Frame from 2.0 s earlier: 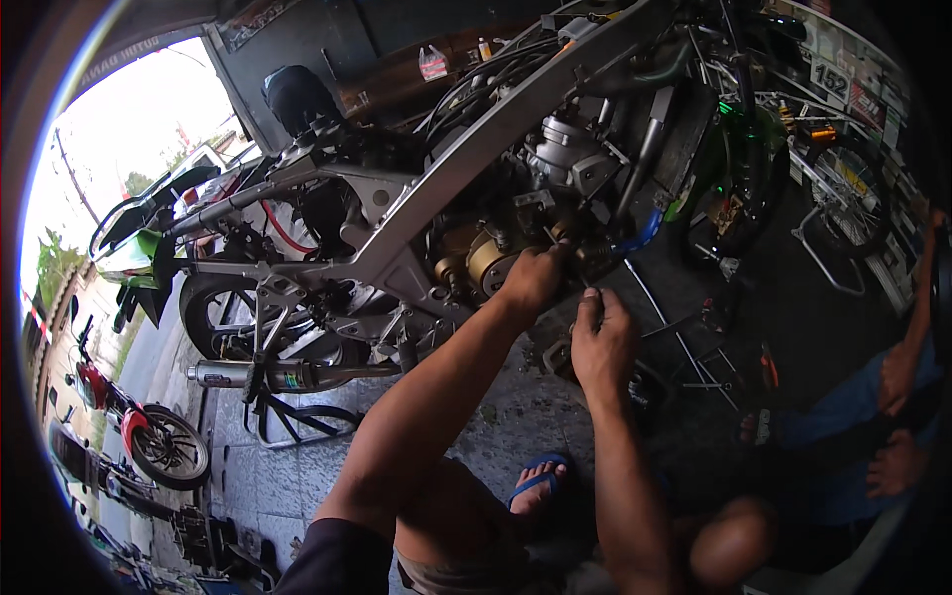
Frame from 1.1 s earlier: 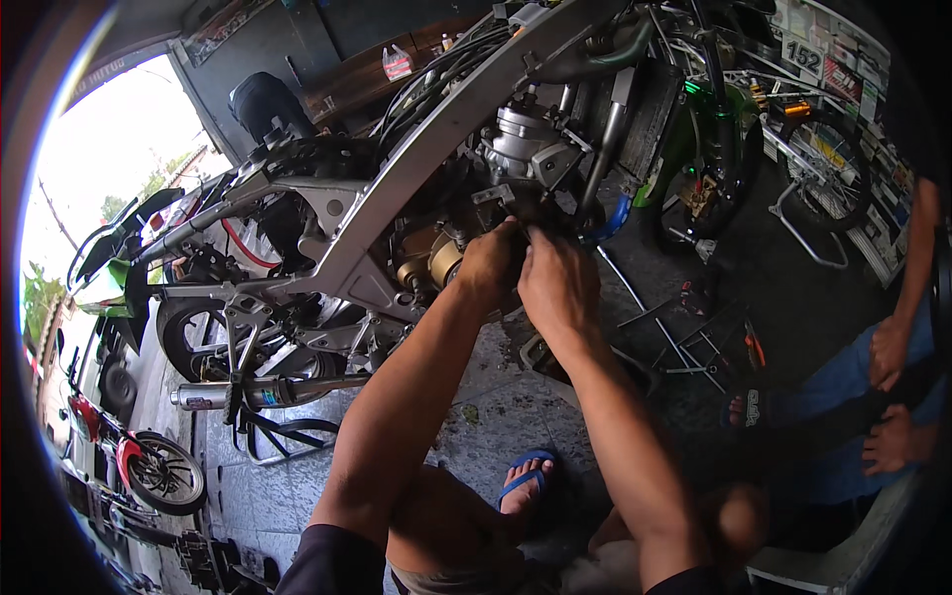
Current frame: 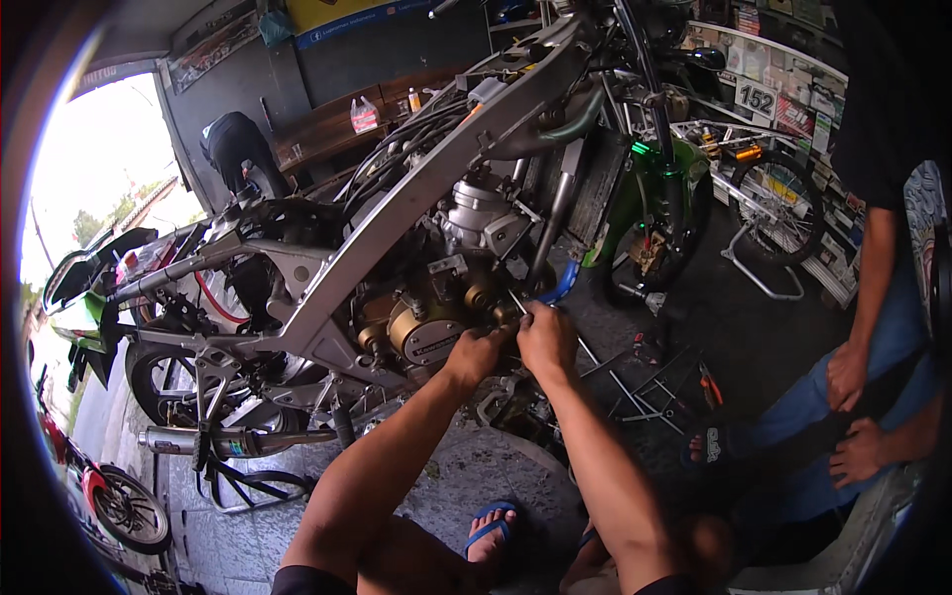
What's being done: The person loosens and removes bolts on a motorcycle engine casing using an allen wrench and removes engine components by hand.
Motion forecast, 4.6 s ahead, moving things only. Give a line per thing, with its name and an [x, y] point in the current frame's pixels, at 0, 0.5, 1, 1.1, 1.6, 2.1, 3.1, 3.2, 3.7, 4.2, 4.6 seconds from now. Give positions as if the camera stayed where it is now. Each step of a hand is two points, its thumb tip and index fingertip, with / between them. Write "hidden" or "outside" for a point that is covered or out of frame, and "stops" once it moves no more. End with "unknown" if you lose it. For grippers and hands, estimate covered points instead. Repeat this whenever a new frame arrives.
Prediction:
silver L-shaped allen wrench: [519, 303] [497, 318] [493, 332] [500, 330] [513, 333] [555, 372] [643, 372] [639, 373] [633, 377] [585, 385] [569, 382]
left hand: [506, 327]/[510, 338] [493, 330]/[495, 335] [494, 341]/[501, 351] [495, 342]/[503, 353] [512, 348]/[504, 332] [563, 399]/[551, 424] [594, 546]/[589, 513] [601, 546]/[590, 516] [599, 568]/[564, 538] outside/[559, 569] outside/[596, 578]
right hand: [529, 317]/[529, 311] [515, 307]/[516, 311] [511, 301]/[514, 292] [516, 298]/[515, 291] [534, 331]/[534, 331] [596, 391]/[566, 365] [647, 377]/[638, 376] [647, 376]/[639, 373] [631, 373]/[625, 378] [588, 380]/[584, 389] [567, 398]/[569, 404]

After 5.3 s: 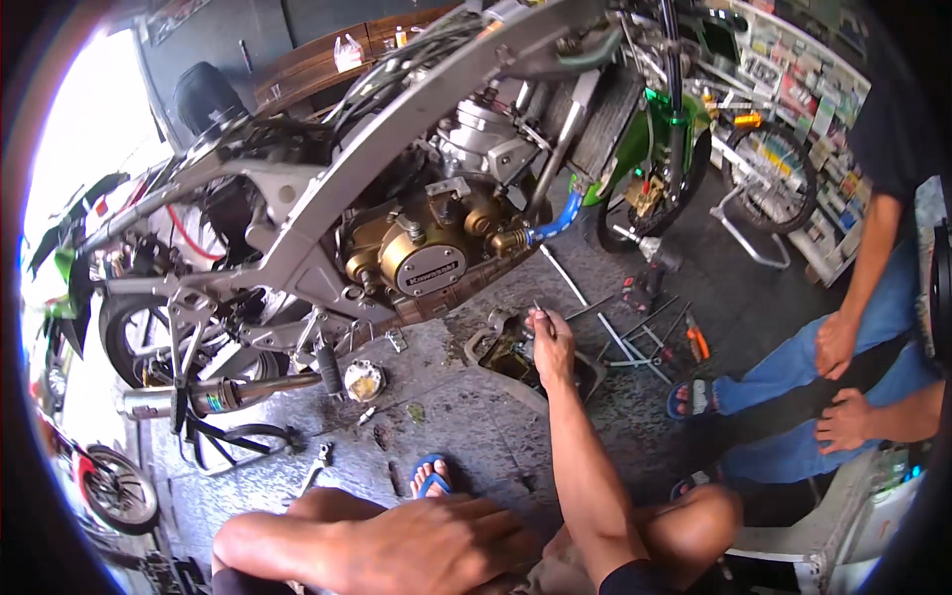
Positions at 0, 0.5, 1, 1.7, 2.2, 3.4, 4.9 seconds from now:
silver L-shaped allen wrench: [540, 314] [515, 260] [516, 257] [520, 257] [520, 261] [518, 259] [492, 286]
left hand: [515, 582]/[529, 534] [512, 557]/[524, 515] [468, 549]/[486, 516] [457, 469]/[463, 438] [441, 429]/[441, 403] [443, 486]/[447, 455] [454, 454]/[450, 424]
right hand: [538, 310]/[529, 309] [520, 264]/[515, 260] [519, 261]/[517, 254] [523, 260]/[538, 250] [515, 263]/[538, 264] [521, 261]/[511, 269] [526, 273]/[518, 275]

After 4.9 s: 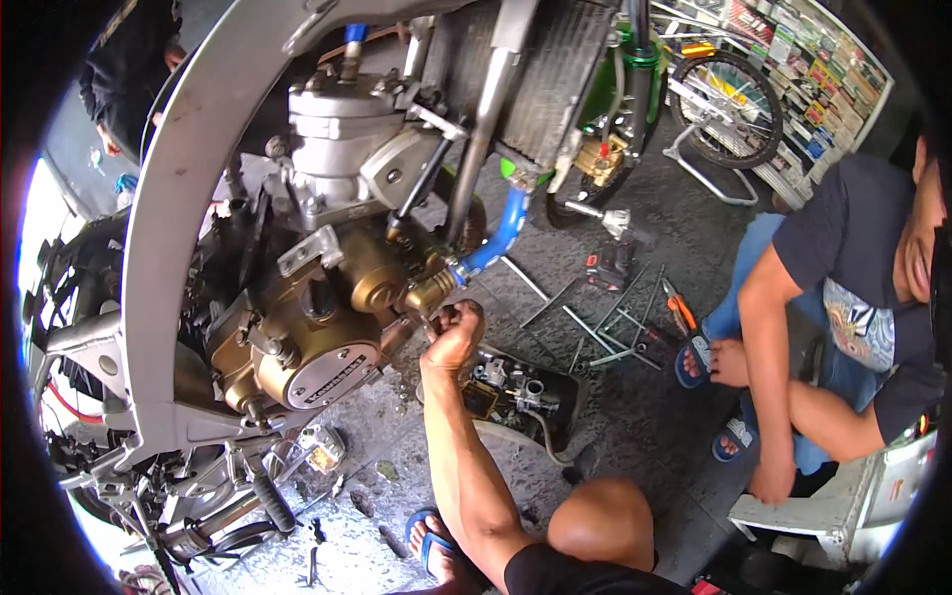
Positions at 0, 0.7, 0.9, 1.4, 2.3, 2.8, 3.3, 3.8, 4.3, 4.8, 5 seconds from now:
silver L-shaped allen wrench: [433, 326] [424, 313] [433, 310] [389, 343] [423, 321] [403, 365] [401, 367] [383, 340] [342, 376] stops
left hand: outside/[431, 566] outside/[382, 592] [295, 547]/[274, 528] [277, 474]/[277, 478] [278, 477]/[282, 485] [280, 484]/[283, 488] [284, 483]/[286, 489] [271, 477]/[275, 488] [265, 470]/[267, 479] [264, 478]/[272, 482] [264, 480]/[272, 479]
right hand: [472, 299]/[462, 303] [437, 313]/[427, 311] [432, 314]/[425, 314] [394, 347]/[390, 348] [425, 323]/[421, 318] [447, 355]/[437, 349] [443, 357]/[432, 354] [387, 342]/[385, 351] [345, 385]/[346, 381] [345, 375]/[344, 369] [346, 377]/[347, 369]

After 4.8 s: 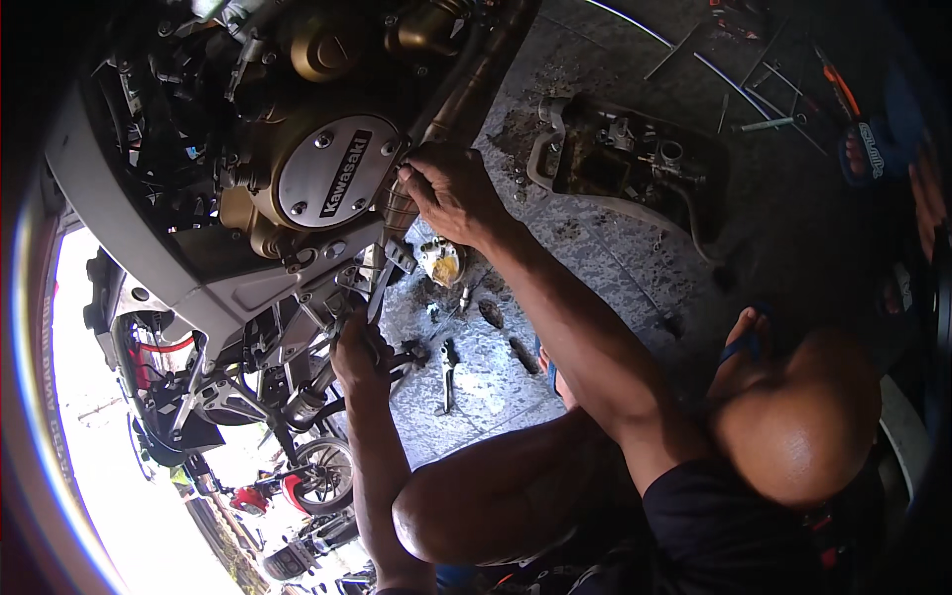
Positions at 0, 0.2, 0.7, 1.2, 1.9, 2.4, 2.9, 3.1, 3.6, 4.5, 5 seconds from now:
silver L-shaped allen wrench: [403, 168] [403, 170] [406, 167] hidden hidden [445, 139] [409, 176] [401, 177] [397, 188] [434, 165] hidden
left hand: [358, 318]/[367, 320] [359, 321]/[369, 316] [361, 309]/[366, 320] [364, 315]/[368, 332] [376, 313]/[381, 322] [379, 298]/[390, 300] [379, 295]/[391, 297] [383, 291]/[393, 295] [382, 294]/[394, 295] [379, 297]/[389, 299] [384, 307]/[395, 311]
right hand: [405, 175]/[403, 168] [405, 177]/[406, 167] [409, 172]/[420, 163] [446, 123]/[452, 118] [516, 138]/[505, 127] [443, 144]/[449, 134] [408, 184]/[415, 170] [402, 189]/[409, 171] [396, 195]/[399, 174] [433, 166]/[444, 166] [462, 155]/[456, 152]

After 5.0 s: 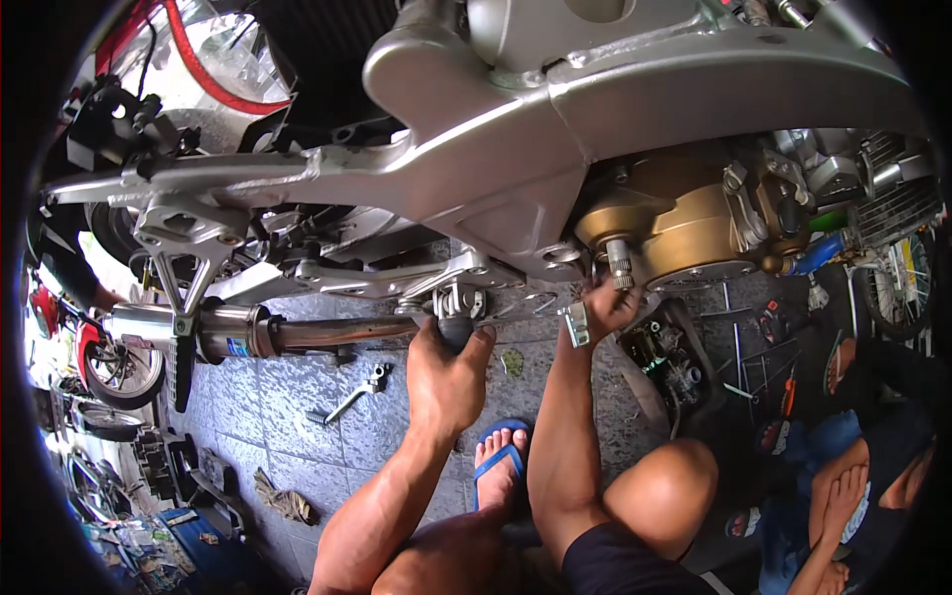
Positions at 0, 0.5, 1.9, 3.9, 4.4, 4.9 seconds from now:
silver L-shaped allen wrench: hidden hidden [549, 300] [548, 258] [509, 264] [505, 269]
left hand: [487, 330]/[474, 336] [483, 327]/[476, 335] [466, 346]/[437, 322] [464, 267]/[466, 274] [427, 267]/[446, 294] [404, 249]/[423, 280]
right hand: [626, 273]/[620, 263] [622, 287]/[609, 266] [589, 271]/[577, 274] [623, 235]/[610, 245] [595, 249]/[579, 265] [565, 284]/[555, 278]

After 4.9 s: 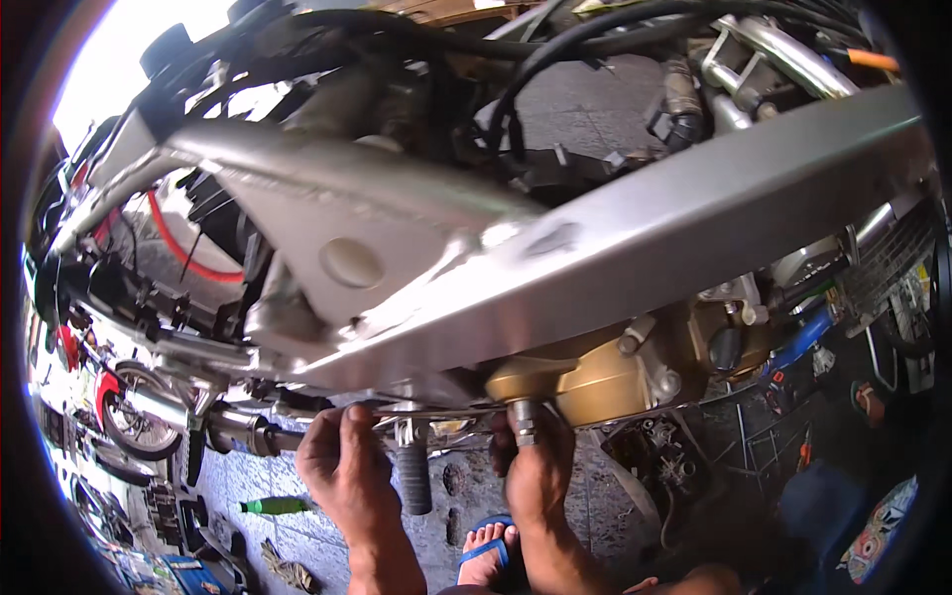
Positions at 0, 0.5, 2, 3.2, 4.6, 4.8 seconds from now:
silver L-shaped allen wrench: [439, 412] [418, 416] [582, 530] [571, 371] [577, 365] [581, 365]
left hand: [344, 402]/[362, 426] [331, 411]/[333, 409] [485, 491]/[498, 514] [521, 371]/[560, 388] stops
right hand: [505, 418]/[498, 410] [492, 427]/[496, 396] [547, 542]/[539, 510] [629, 370]/[620, 325] [638, 360]/[625, 325] [642, 366]/[631, 330]

